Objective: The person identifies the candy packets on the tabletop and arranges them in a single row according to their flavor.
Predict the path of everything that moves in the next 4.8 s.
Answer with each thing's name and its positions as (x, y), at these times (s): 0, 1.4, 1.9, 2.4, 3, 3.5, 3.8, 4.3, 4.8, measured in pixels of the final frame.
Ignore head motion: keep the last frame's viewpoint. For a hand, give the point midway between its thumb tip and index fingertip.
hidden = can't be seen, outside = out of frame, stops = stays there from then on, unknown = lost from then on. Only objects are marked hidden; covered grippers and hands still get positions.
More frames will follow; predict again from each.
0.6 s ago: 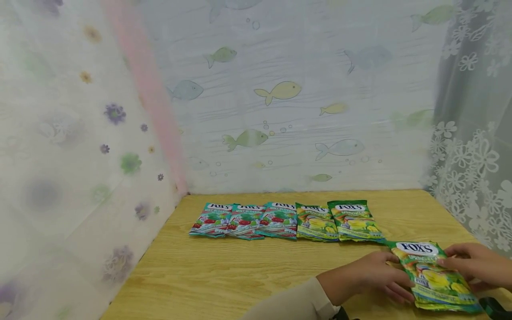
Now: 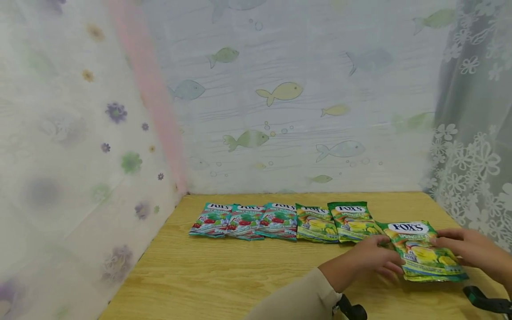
green and yellow Fox's candy packet: (422, 252) (397, 216) (396, 218) (396, 222) stops
left hand: (397, 250) (381, 226) unknown
right hand: (430, 234) (414, 211) (412, 213) (415, 218) (418, 218) (419, 218) (418, 215) (407, 206) (396, 217)

